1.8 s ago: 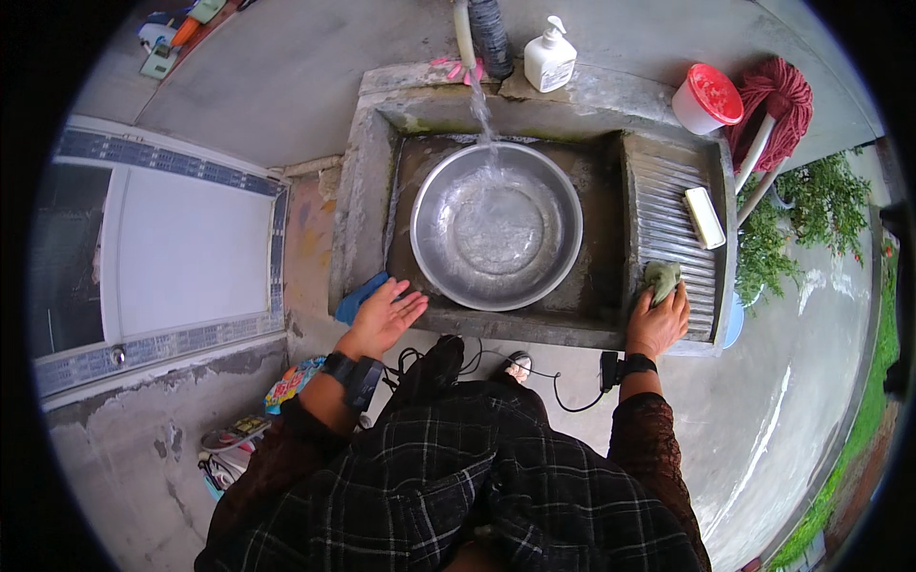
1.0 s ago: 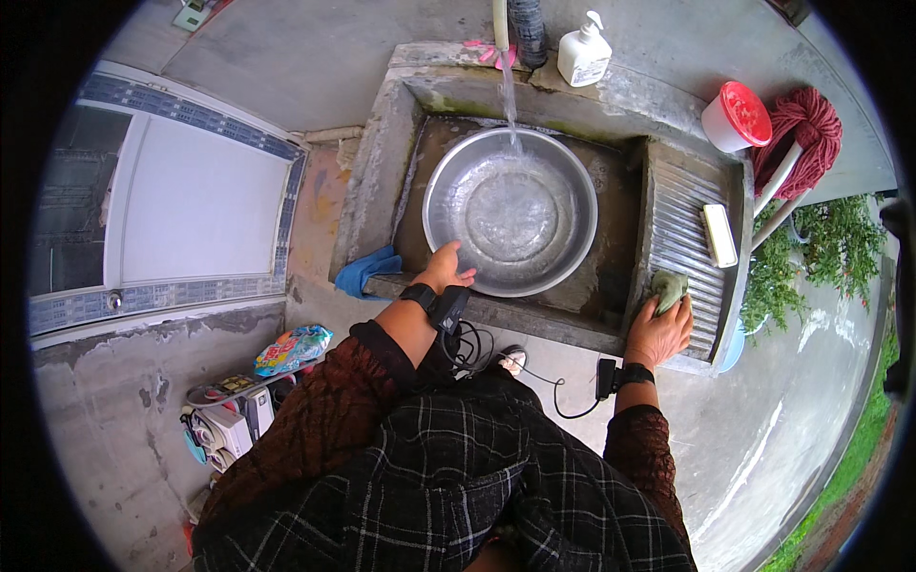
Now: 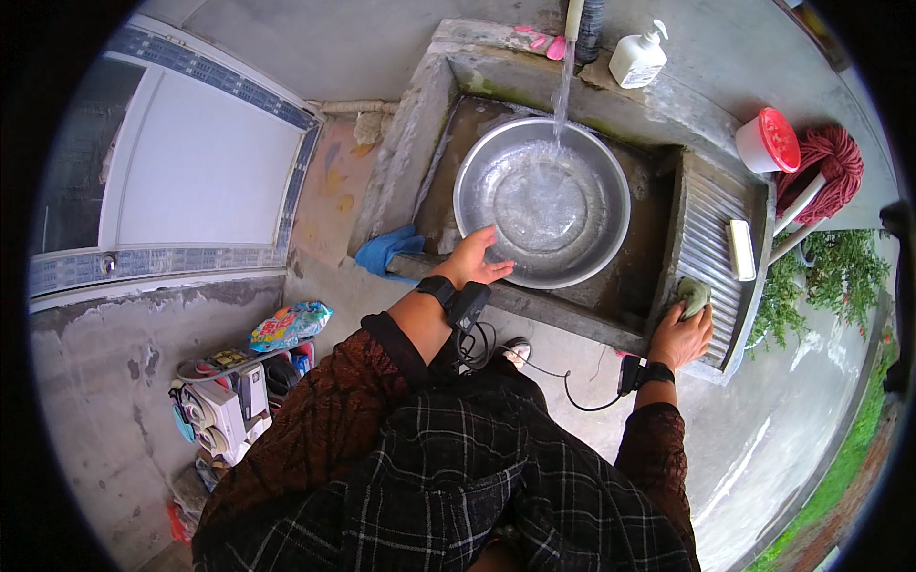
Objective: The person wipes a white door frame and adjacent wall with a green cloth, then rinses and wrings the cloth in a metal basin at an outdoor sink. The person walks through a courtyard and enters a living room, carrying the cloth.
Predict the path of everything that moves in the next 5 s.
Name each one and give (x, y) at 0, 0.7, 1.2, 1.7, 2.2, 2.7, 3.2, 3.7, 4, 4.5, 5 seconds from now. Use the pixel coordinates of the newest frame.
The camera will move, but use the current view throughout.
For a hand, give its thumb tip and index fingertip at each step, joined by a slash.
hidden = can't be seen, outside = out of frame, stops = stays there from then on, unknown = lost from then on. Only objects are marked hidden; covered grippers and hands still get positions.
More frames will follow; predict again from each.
green cloth: (693, 296) (680, 319) (680, 319) (680, 319) (680, 319) (690, 297) (689, 293) (689, 292) (687, 293) (684, 292) (655, 256)
left hand: (492, 225)/(495, 236) (487, 148)/(523, 150) (456, 166)/(477, 161) (445, 179)/(470, 179) (446, 220)/(462, 231) (466, 243)/(459, 249) stops
right hand: (684, 303)/(702, 304) (676, 309)/(688, 290) (440, 342)/(450, 315) (418, 346)/(428, 329) (631, 293)/(639, 274) (676, 313)/(704, 301) (681, 314)/(704, 302) (684, 315)/(704, 303) (684, 315)/(703, 303) (678, 312)/(700, 291) (705, 260)/(709, 239)

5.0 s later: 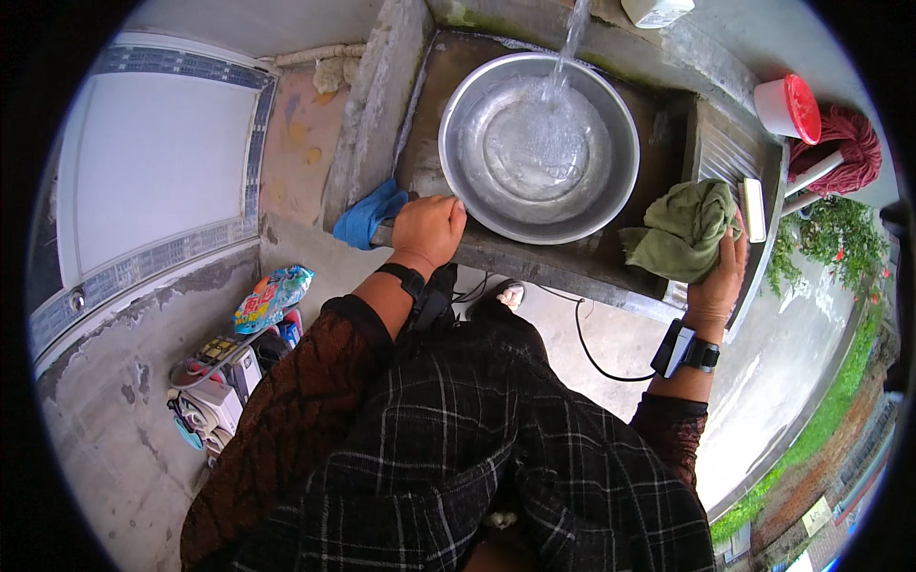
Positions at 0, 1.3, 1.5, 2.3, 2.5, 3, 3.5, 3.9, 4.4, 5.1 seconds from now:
green cloth: (684, 229) (530, 163) (520, 174) (513, 151) (526, 154) (517, 167) (537, 164) (522, 167) (536, 165) (510, 153)
left hand: (462, 204)/(452, 214) (460, 210)/(453, 221) (460, 210)/(453, 220) (461, 213)/(454, 222) (460, 216)/(457, 220) (462, 212)/(454, 221) (481, 152)/(491, 163) (515, 136)/(540, 142) (517, 160)/(529, 160) (473, 145)/(475, 143)
right hand: (728, 230)/(731, 205) (536, 201)/(542, 169) (519, 207)/(517, 184) (528, 194)/(525, 165) (530, 190)/(532, 170) (541, 196)/(539, 182) (567, 197)/(547, 158) (502, 178)/(524, 144) (550, 144)/(561, 145) (534, 196)/(537, 180)

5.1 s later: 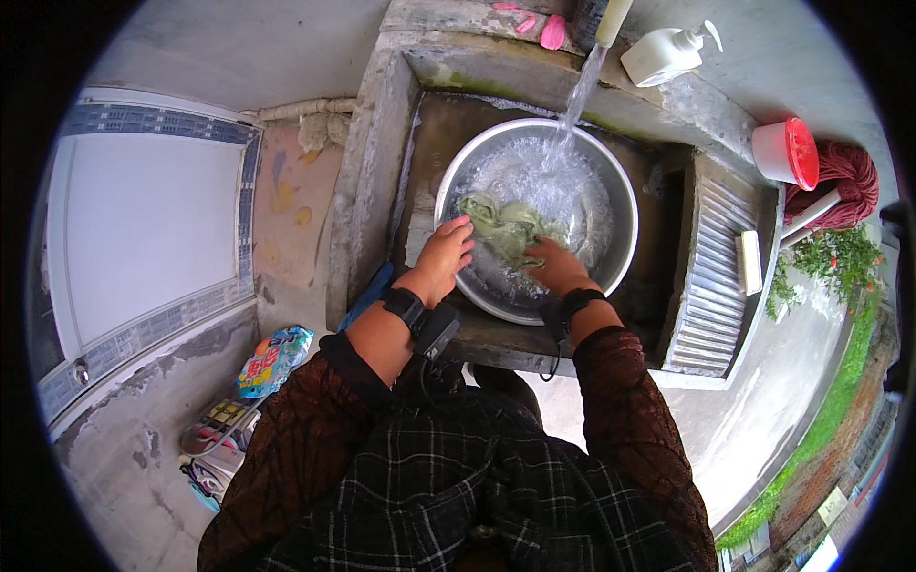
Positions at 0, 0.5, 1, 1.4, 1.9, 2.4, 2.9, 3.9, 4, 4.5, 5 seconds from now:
green cloth: (507, 229) (513, 241) (516, 261) (569, 254) (569, 283) (589, 292) (579, 290) (570, 307) (577, 351) (578, 324) (545, 248)
left hand: (469, 226)/(470, 220) (458, 229)/(464, 223) (477, 220)/(490, 218) (512, 217)/(553, 234) (558, 252)/(583, 248) (564, 222)/(600, 253) (608, 252)/(616, 246) (573, 219)/(619, 214) (617, 298)/(647, 293) (630, 288)/(629, 290) (572, 237)/(573, 244)
right hand: (532, 266)/(534, 248) (538, 247)/(562, 220) (529, 281)/(525, 262) (585, 299)/(588, 266) (614, 296)/(588, 262) (581, 310)/(569, 289) (577, 307)/(550, 298) (577, 316)/(540, 327) (598, 342)/(539, 338) (540, 354)/(534, 346) (506, 307)/(526, 293)

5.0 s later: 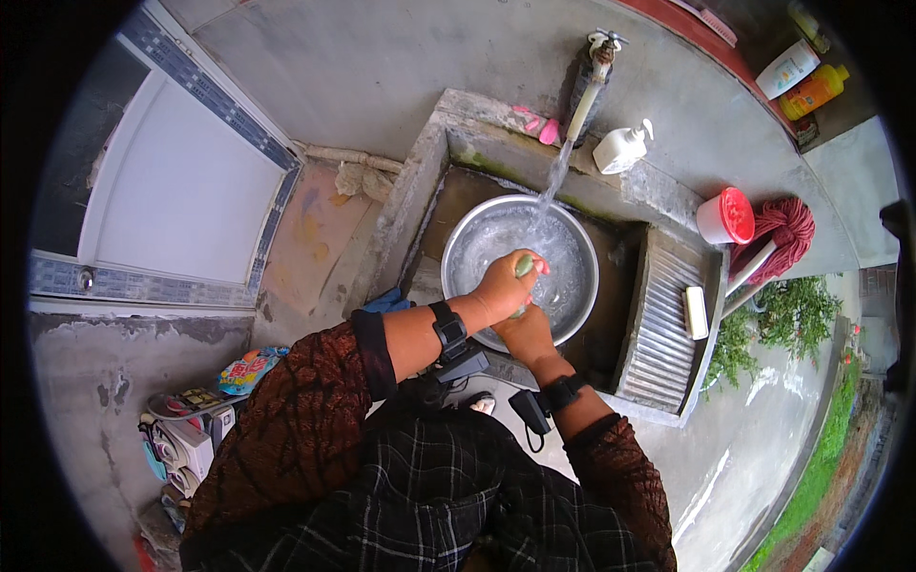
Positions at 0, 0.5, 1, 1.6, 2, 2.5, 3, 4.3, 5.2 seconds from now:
green cloth: (522, 275) (488, 286) (471, 285) (503, 294) (457, 298) (492, 292) (413, 301) (398, 310) (398, 309)
left hand: (541, 265)/(542, 272) (503, 267)/(507, 273) (435, 247)/(450, 256) (473, 273)/(485, 273) (509, 336)/(515, 317) (475, 288)/(485, 270) (401, 271)/(424, 278) (384, 282)/(407, 288) (382, 278)/(405, 285)
right hand: (489, 314)/(505, 314) (478, 320)/(496, 310) (487, 304)/(498, 267) (513, 268)/(520, 274) (455, 311)/(474, 287) (496, 273)/(494, 274) (596, 191)/(595, 178) (623, 44)/(632, 40) (625, 28)/(641, 67)

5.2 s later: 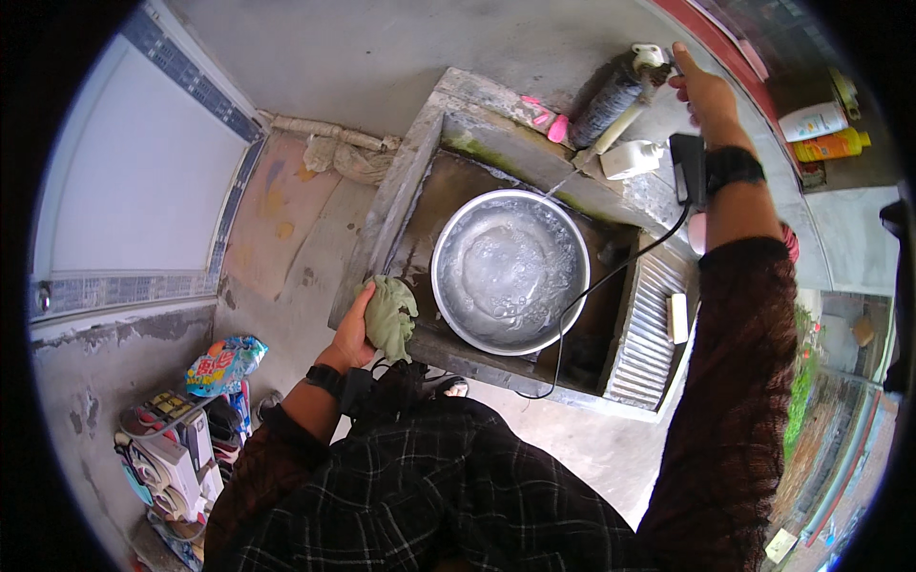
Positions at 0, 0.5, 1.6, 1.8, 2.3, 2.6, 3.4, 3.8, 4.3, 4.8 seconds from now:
green cloth: (389, 316) (428, 306) (659, 453) (670, 453) (708, 425) (714, 449) (747, 430) (764, 424) (772, 406) (787, 365)
left hand: (371, 282)/(396, 288) (415, 268)/(435, 281) (687, 445)/(671, 440) (697, 440)/(685, 440) (730, 407)/(721, 413) (734, 437)/(723, 440) (761, 417)/(756, 420) (776, 414)/(770, 415) (784, 395)/(777, 394) (794, 355)/(789, 355)
right hand: (674, 47)/(674, 85) (666, 372)/(654, 385) outside outside outside outside/(500, 571) (635, 540)/(632, 537) (667, 524)/(663, 521) (706, 498)/(702, 495) (722, 467)/(718, 467)

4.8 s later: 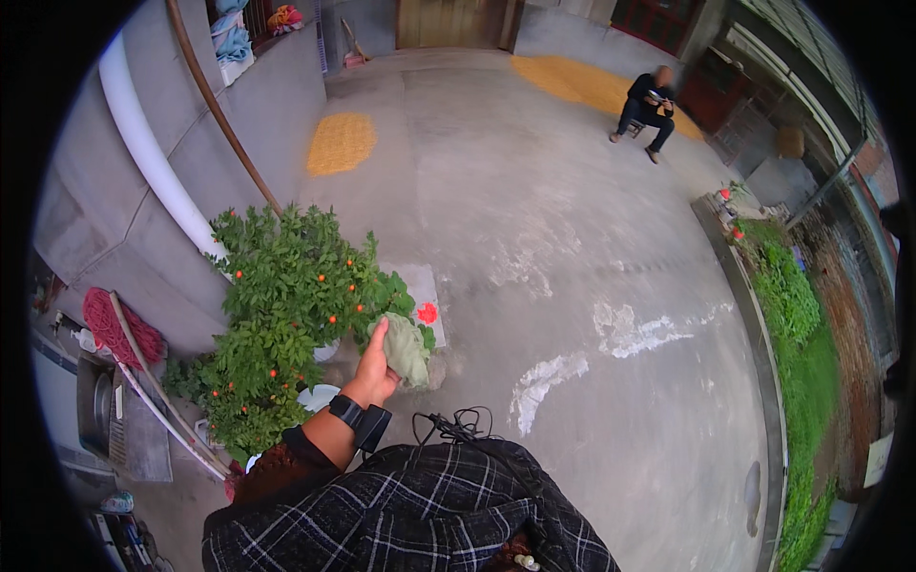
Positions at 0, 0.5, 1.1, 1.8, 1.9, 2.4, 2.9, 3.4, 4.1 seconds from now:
green cloth: (405, 349) (452, 275) (465, 201) (460, 126) (464, 117) (461, 95) (443, 71) (460, 52) (449, 45)
left hand: (384, 320)/(404, 325) (433, 246)/(448, 253) (441, 186)/(453, 188) (442, 114)/(451, 117) (446, 104)/(454, 108) (446, 87)/(454, 91) (429, 63)/(436, 70) (448, 45)/(454, 47) (440, 40)/(444, 44)
right hand: (589, 549)/(584, 549) (633, 440)/(629, 442) (629, 261)/(625, 265) (622, 242)/(623, 248) (622, 237)/(623, 242) (555, 120)/(553, 124) (590, 135)/(591, 138) (578, 135)/(578, 138) (544, 84)/(543, 85)

